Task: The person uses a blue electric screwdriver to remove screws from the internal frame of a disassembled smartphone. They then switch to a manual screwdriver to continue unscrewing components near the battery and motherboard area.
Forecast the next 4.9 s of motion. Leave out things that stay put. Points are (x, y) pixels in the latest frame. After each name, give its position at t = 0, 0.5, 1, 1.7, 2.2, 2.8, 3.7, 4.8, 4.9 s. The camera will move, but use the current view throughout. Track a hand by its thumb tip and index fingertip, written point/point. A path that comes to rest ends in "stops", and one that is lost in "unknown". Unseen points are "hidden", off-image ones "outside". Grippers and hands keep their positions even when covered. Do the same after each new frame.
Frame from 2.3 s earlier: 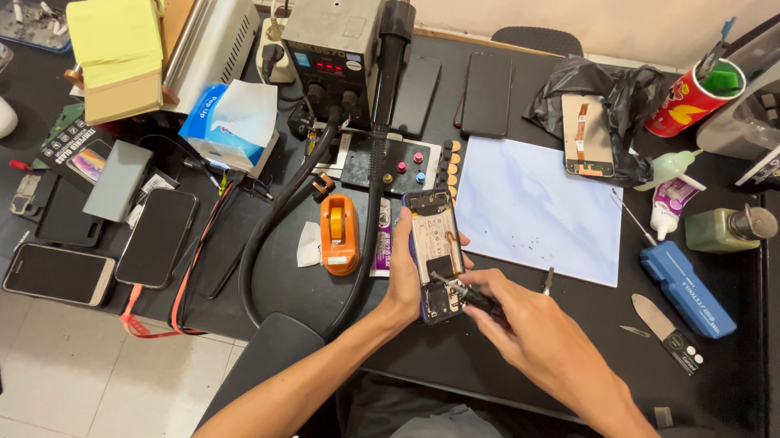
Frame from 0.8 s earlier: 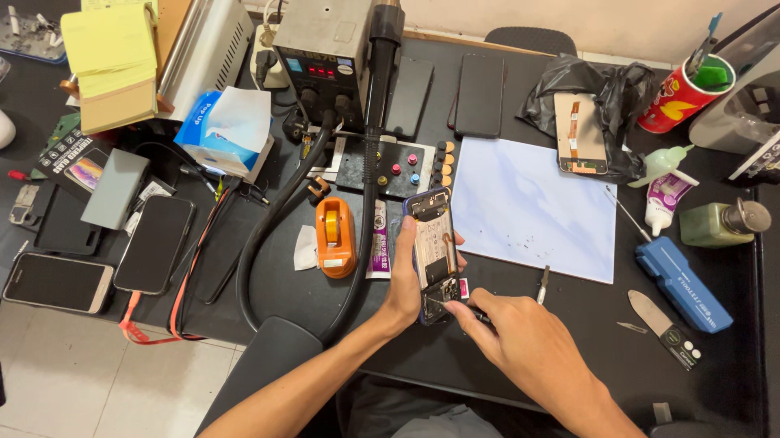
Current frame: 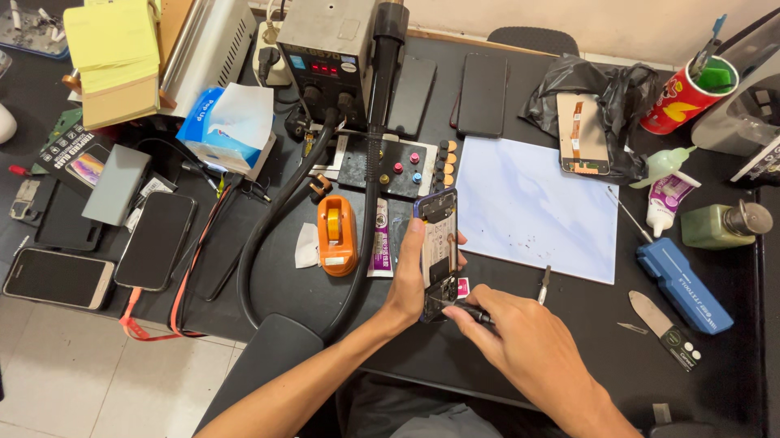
opened blue smartphone: (439, 253) (434, 253) (438, 254) (437, 255) (432, 254) (438, 254) (438, 255) (488, 198) (487, 200)
black precision screwdriver: (475, 313) (453, 305) (468, 317) (472, 319) (476, 310) (455, 304) (488, 282) (533, 288) (533, 290)
left hand: (412, 221)/(458, 235) (404, 219)/(456, 236) (411, 221)/(458, 239) (409, 221)/(460, 240) (401, 216)/(454, 235) (407, 222)/(459, 245) (402, 211)/(463, 239) (457, 165)/(511, 183) (459, 165)/(512, 186)
right hand: (452, 316)/(468, 307) (457, 302)/(477, 317) (452, 328)/(474, 296) (446, 328)/(469, 285) (459, 324)/(469, 291) (438, 313)/(441, 298) (481, 314)/(473, 265) (510, 300)/(521, 269) (509, 300)/(518, 273)

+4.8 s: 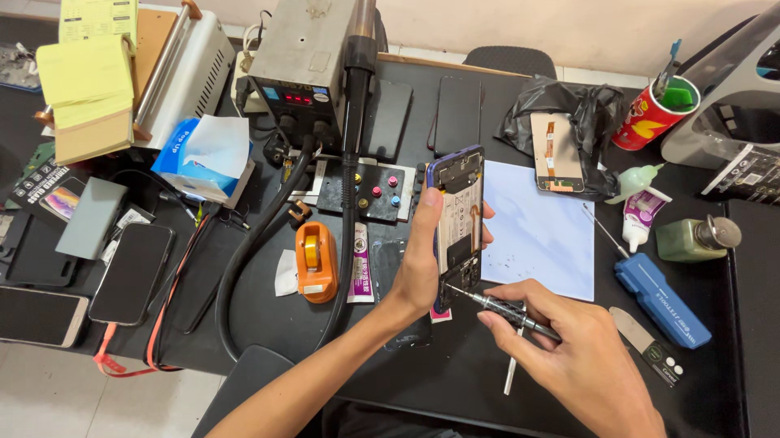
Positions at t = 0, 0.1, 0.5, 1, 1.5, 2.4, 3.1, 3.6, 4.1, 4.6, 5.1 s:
opened blue smartphone: (458, 224) (458, 225) (457, 228) (466, 235) (455, 233) (452, 241) (436, 226) (439, 228) (441, 230) (451, 233) (448, 234)
black precision screwdriver: (507, 311) (507, 313) (507, 312) (505, 320) (505, 314) hidden (496, 318) (491, 323) (490, 323) stops
left hand: (426, 193)/(482, 207) (428, 193)/(483, 210) (423, 193)/(485, 212) (445, 214)/(479, 206) (426, 203)/(479, 219) (424, 205)/(476, 223) (395, 184)/(462, 206) (400, 189)/(463, 207) (403, 194)/(464, 209) (424, 208)/(468, 208) (420, 207)/(467, 215)
right hand: (484, 325)/(495, 292) (484, 324)/(493, 295) (489, 322)/(499, 312) (481, 321)/(500, 312) (489, 328)/(504, 310) (552, 264)/(559, 249) (478, 334)/(481, 306) (473, 337)/(475, 309) (472, 337)/(475, 314) (469, 335)/(495, 311) (465, 341)/(484, 296)

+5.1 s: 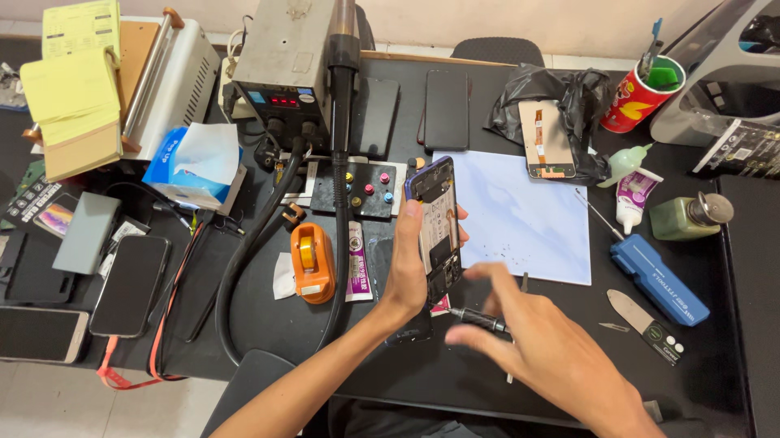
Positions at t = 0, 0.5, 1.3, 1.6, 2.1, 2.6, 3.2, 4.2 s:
opened blue smartphone: (438, 229) (437, 230) (430, 231) (435, 234) (438, 238) (436, 239) (421, 230) (425, 231)
black precision screwdriver: (480, 320) (464, 313) (475, 315) (461, 314) (451, 316) (466, 310) (473, 311) (476, 312)
left hand: (409, 203)/(457, 210) (410, 203)/(453, 205) (391, 192)/(455, 212) (395, 194)/(455, 217) (404, 203)/(456, 221) (401, 202)/(459, 227) (377, 186)/(444, 208) (384, 188)/(451, 214)
right hand: (459, 334)/(476, 288) (465, 313)/(488, 315) (453, 329)/(453, 299) (448, 331)/(449, 305) (444, 333)/(449, 313) (449, 325)/(453, 303) (458, 326)/(456, 301) (459, 324)/(457, 302)

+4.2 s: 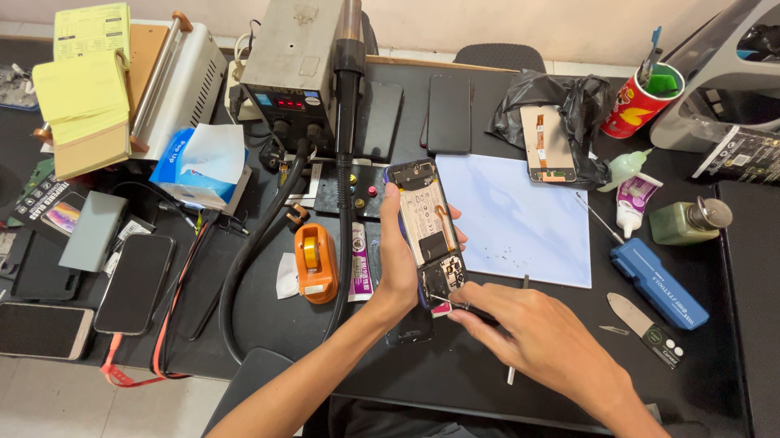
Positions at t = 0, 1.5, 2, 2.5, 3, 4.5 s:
black precision screwdriver: (477, 311) (489, 324) (477, 319) (471, 311) (462, 319) (577, 327)
left hand: (386, 188)/(452, 214) (421, 213)/(447, 194) (416, 210)/(442, 189) (394, 195)/(448, 210) (380, 194)/(442, 209) (380, 189)/(451, 210)
right hand: (460, 323)/(457, 301) (467, 334)/(486, 312) (461, 323)/(470, 302) (445, 324)/(456, 303) (429, 318)/(436, 296) (546, 295)/(586, 284)

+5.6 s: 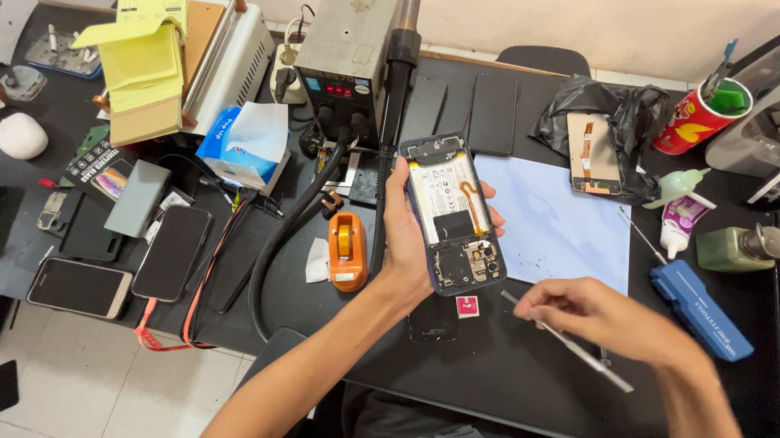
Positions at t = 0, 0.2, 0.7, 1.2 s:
opened blue smartphone: (453, 214) (451, 215) (466, 235) (471, 244)
slim silver blade tool: (568, 343) (617, 341) (596, 373) (603, 366)
left hand: (395, 160)/(475, 177) (393, 159)/(472, 178) (410, 179)/(491, 210) (413, 186)/(493, 209)
right hand: (537, 317)/(519, 315) (567, 321)/(548, 320) (506, 344)/(495, 331) (517, 343)/(522, 330)

